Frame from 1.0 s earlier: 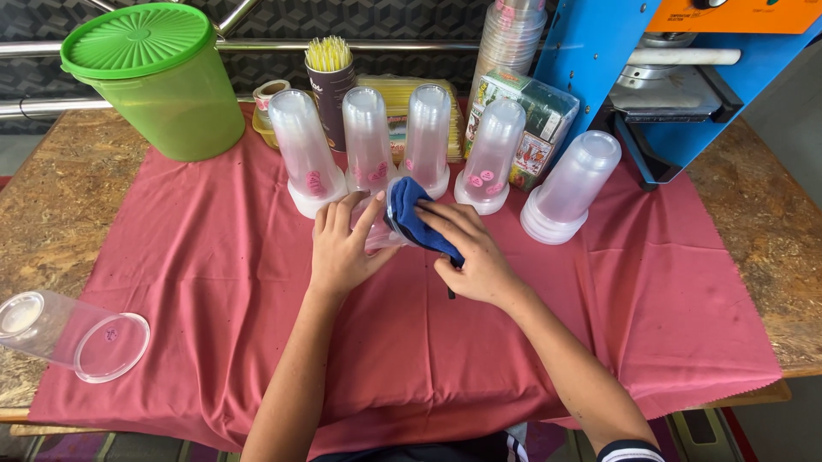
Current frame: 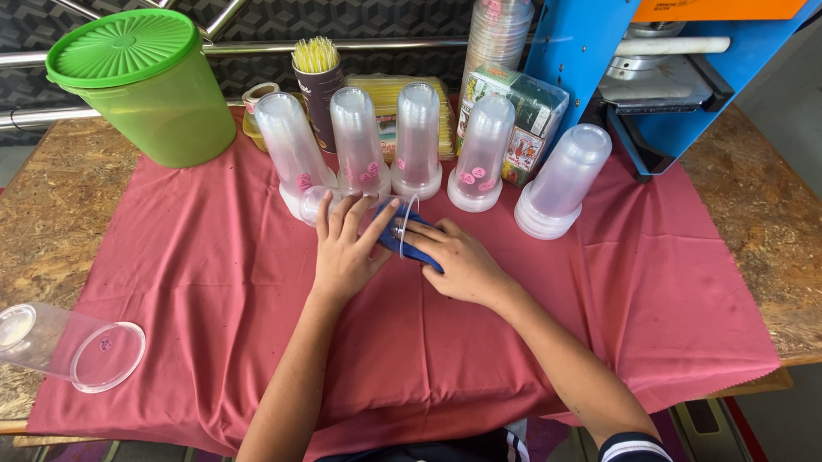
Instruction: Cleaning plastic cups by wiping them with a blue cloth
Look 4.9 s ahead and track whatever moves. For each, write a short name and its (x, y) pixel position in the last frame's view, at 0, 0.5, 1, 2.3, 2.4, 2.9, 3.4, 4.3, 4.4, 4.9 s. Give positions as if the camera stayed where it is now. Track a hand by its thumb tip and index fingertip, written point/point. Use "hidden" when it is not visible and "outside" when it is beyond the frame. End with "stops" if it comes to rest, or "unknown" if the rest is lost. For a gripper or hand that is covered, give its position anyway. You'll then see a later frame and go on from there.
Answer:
clear plastic cup: (360, 216) (362, 216) (366, 217) (390, 211) (395, 221) (373, 221) (365, 223) (369, 215) (364, 212) (344, 203)
blue and black cloth: (408, 235) (417, 250) (403, 245) (410, 229) (406, 232) (396, 247) (392, 244) (399, 234) (400, 232) (420, 213)
left hand: (387, 239)/(396, 201) (396, 234)/(406, 212) (393, 239)/(404, 211) (412, 252)/(337, 169) (412, 245)/(357, 171) (374, 209)/(312, 180) (332, 193)/(323, 193) (329, 200)/(352, 190) (328, 195)/(340, 186) (300, 192)/(331, 194)
right hand: (430, 267)/(399, 236) (433, 255)/(415, 227) (416, 267)/(391, 240) (430, 254)/(409, 234) (423, 259)/(403, 240) (419, 268)/(395, 255) (414, 267)/(391, 258) (424, 257)/(397, 244) (425, 256)/(399, 244) (442, 231)/(413, 214)

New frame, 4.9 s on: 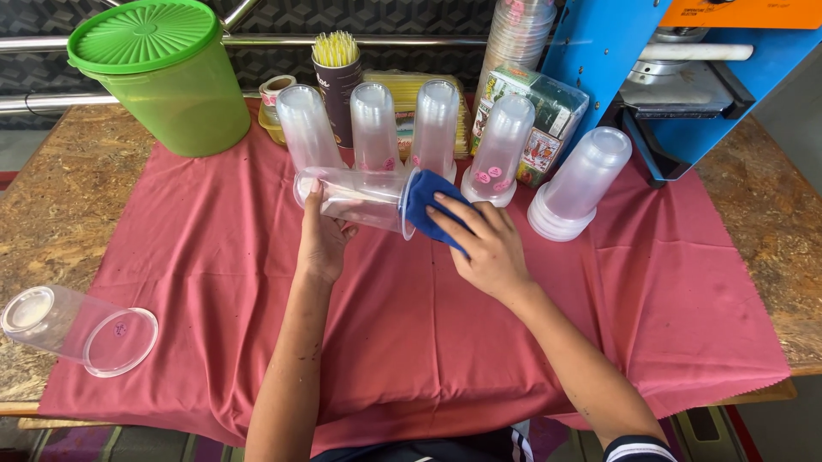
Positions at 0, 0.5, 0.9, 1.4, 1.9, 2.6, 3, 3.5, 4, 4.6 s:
clear plastic cup: (358, 198) (370, 156) (374, 192) (347, 192) (368, 193) (374, 193) (374, 190) (351, 186) (348, 182) (339, 169)
blue and black cloth: (435, 210) (450, 207) (439, 215) (445, 220) (449, 235) (423, 244) (426, 249) (427, 254) (437, 245) (415, 258)
left hand: (316, 185)/(345, 189) (336, 207)/(344, 180) (416, 247)/(403, 209) (389, 226)/(385, 187) (404, 239)/(404, 197) (387, 211)/(399, 204) (390, 214)/(397, 208) (369, 216)/(373, 191) (368, 216)/(371, 185) (357, 203)/(352, 175)
right hand: (457, 230)/(430, 211) (469, 224)/(456, 189) (451, 238)/(443, 201) (447, 235)/(453, 190) (430, 241)/(437, 205) (438, 251)/(409, 249) (439, 249)/(413, 245) (441, 260)/(415, 254) (454, 252)/(431, 242) (426, 261)/(404, 249)

